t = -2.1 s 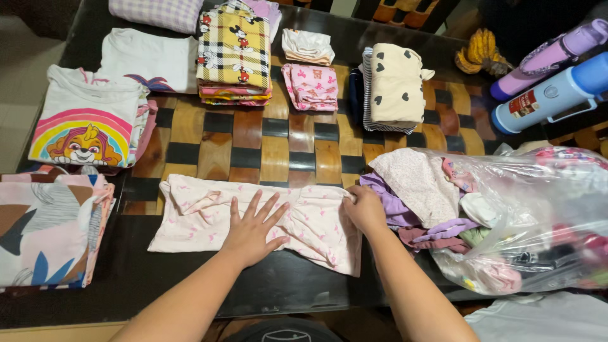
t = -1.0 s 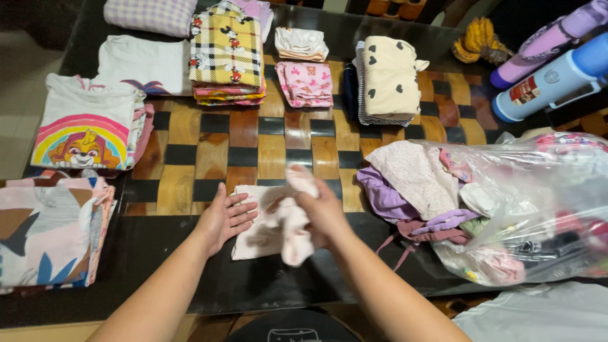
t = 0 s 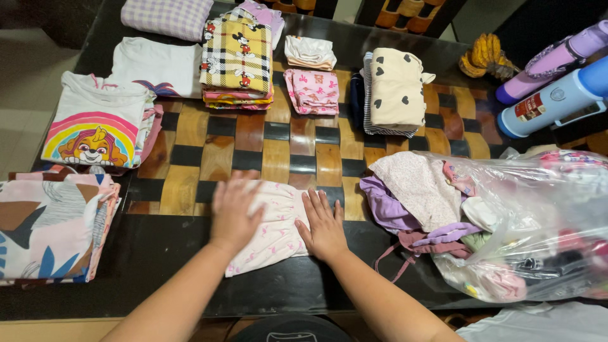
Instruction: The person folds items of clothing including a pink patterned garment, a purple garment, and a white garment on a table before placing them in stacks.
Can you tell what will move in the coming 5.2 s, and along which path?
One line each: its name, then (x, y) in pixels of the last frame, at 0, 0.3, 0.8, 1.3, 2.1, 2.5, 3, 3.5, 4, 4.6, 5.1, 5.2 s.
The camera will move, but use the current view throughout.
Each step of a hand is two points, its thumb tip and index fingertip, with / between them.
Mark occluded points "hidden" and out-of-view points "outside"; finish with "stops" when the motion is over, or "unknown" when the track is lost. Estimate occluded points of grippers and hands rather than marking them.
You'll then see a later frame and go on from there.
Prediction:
pale pink bow-print garment: (272, 225) (272, 222) (274, 221) (280, 226) (303, 202) (301, 206) (303, 206) (303, 209) (302, 224) (307, 202) stops
left hand: (264, 206)/(261, 181) (287, 237)/(282, 202) (271, 245)/(259, 206) (296, 221)/(300, 182) (258, 221)/(266, 202) (281, 224)/(267, 208) (281, 225)/(268, 209) (290, 219)/(275, 193) (270, 270)/(282, 244) (290, 168)/(285, 172) (288, 203)/(294, 192) (292, 203)/(297, 188)
right hand: (297, 223)/(306, 195) (298, 225)/(310, 195) (314, 230)/(330, 202) (318, 232)/(319, 220) (305, 259)/(300, 248) (319, 231)/(332, 218) (314, 231)/(322, 229) (315, 233)/(318, 220) (325, 285)/(312, 269) (328, 192)/(339, 180) (327, 196)/(327, 185) (325, 197)/(329, 179)

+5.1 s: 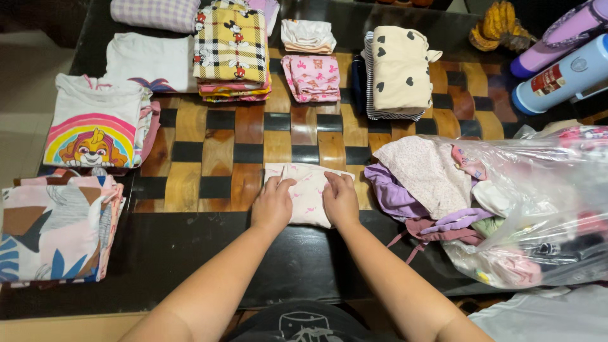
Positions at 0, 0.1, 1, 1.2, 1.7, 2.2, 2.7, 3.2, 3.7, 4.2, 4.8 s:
pale pink bow-print garment: (307, 194) (307, 195) (295, 176) (248, 182) (130, 154) (96, 126) (91, 115) (90, 118) (114, 123) stops
pale pink speckled shorts: (427, 173) (427, 173) (427, 173) (427, 173) (427, 173) (427, 173) (427, 173) (427, 173) (427, 173) (451, 178) (345, 197)
left hand: (287, 196)/(293, 185) (291, 196)/(296, 180) (242, 205)/(235, 191) (227, 192)/(207, 176) (101, 146)/(115, 137) (69, 118)/(66, 108) (115, 114)/(111, 91) (121, 122)/(111, 94) (217, 174)/(218, 156) (369, 228)/(377, 212) (360, 163)/(373, 171)
right hand: (327, 187)/(327, 175) (324, 189)/(329, 169) (285, 190)/(289, 178) (261, 168)/(254, 163) (167, 133)/(162, 139) (120, 118)/(128, 109) (135, 119)/(131, 110) (176, 155)/(174, 153) (387, 198)/(402, 183) (500, 180)/(497, 174) (384, 254)/(367, 230)

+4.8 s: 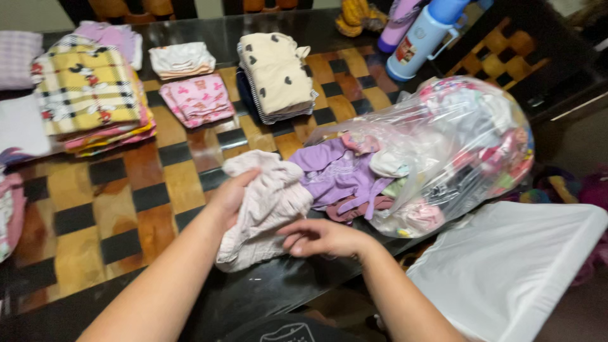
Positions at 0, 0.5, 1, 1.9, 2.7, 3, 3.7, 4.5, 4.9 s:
pale pink speckled shorts: (261, 206) (237, 223) (243, 259) (237, 244) (202, 162) (221, 229) (225, 233) stops
left hand: (258, 171)/(275, 175) (201, 256)/(199, 248) (225, 238)/(205, 209) (177, 266)/(194, 242) (119, 198)/(122, 179) (178, 294)/(188, 279) (213, 275)/(205, 266) (239, 262)/(235, 232) (231, 256)/(225, 231)
right hand: (299, 254)/(281, 235) (282, 225)/(290, 192) (245, 222)/(246, 196) (279, 220)/(283, 213) (271, 176)/(253, 164) (272, 265)/(273, 254) (261, 235)/(268, 231) (279, 244)/(296, 211) (270, 229)/(266, 216)

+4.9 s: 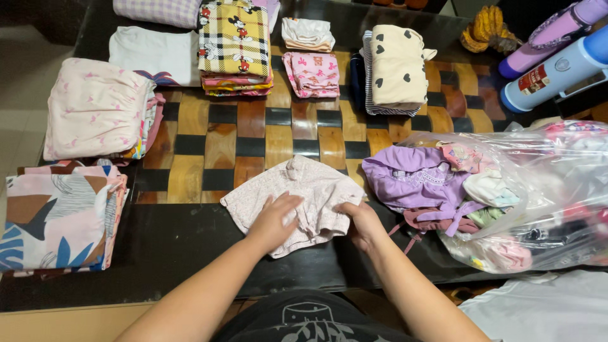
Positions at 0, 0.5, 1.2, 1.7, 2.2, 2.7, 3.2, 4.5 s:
pale pink speckled shorts: (295, 202) (270, 197) (257, 198) (275, 206) (280, 204) (284, 200) stops
left hand: (298, 221)/(298, 197) (223, 181)/(246, 189) (292, 209)/(298, 197) (281, 219)/(268, 186) (236, 161)/(233, 179) (240, 169)/(230, 169) (254, 186)/(246, 175) (305, 242)/(307, 204)
right hand: (339, 209)/(336, 197) (266, 243)/(261, 199) (283, 258)/(267, 235) (286, 215)/(284, 193) (279, 210)/(275, 179) (275, 236)/(268, 194) (276, 239)/(268, 196) (319, 203)/(321, 177)

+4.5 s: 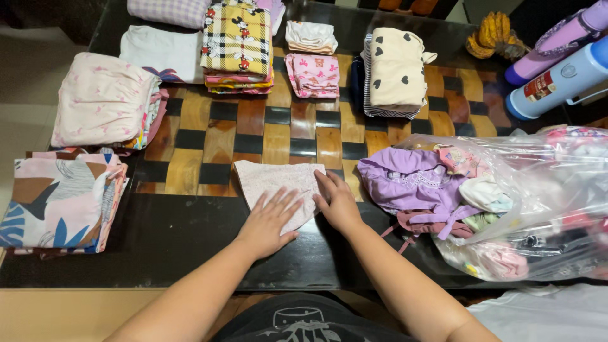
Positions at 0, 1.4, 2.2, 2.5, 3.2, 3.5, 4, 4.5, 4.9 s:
pale pink speckled shorts: (281, 192) (373, 141) (432, 109) (430, 108) (451, 98) stops
pink teddy-bear patterned garment: (461, 161) (461, 161) (461, 161) (461, 161) (461, 161) (461, 161) (461, 161) (465, 151) (474, 154)
purple garment: (411, 182) (411, 182) (411, 182) (411, 182) (411, 182) (403, 172) (424, 171) (417, 169) (431, 154)
left hand: (299, 235)/(303, 198) (309, 201)/(311, 197) (336, 195)/(336, 191) (363, 184)/(360, 181) (379, 170)/(378, 165) (388, 190)/(382, 177) (407, 184)/(407, 171) (433, 191)/(430, 170) (422, 161)/(436, 174)
right hand: (315, 198)/(318, 173) (406, 138)/(398, 126) (436, 126)/(434, 127) (430, 128)/(428, 128) (438, 118)/(451, 108) (418, 201)/(402, 167) (471, 176)/(465, 153) (469, 157)/(470, 160) (443, 185)/(442, 178)

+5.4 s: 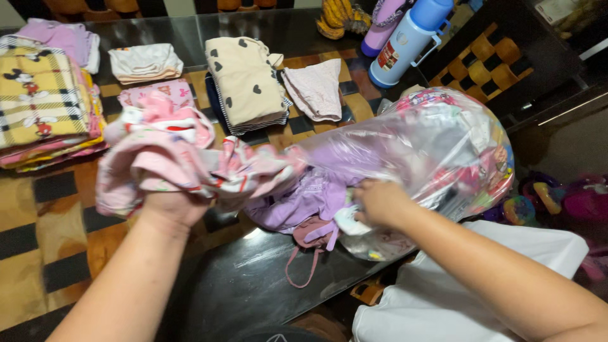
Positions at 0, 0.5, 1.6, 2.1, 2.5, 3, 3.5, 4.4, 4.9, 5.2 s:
pink teddy-bear patterned garment: (185, 161) (57, 207) (40, 276) (106, 268) (125, 250) (122, 253) (88, 271) (99, 307) outside (100, 251)
left hand: (169, 132)/(198, 135) (83, 179)/(118, 168) outside outside (80, 317)/(63, 281) (14, 316)/(26, 304) (120, 338)/(111, 284) outside/(2, 298) outside outside
right hand: (358, 218)/(357, 196) (397, 163)/(398, 122) (204, 247)/(214, 238) (186, 296)/(176, 269) (201, 297)/(194, 265) (213, 276)/(216, 240) (144, 318)/(143, 305) (228, 247)/(233, 245) (291, 152)/(285, 154) (255, 247)/(257, 249)

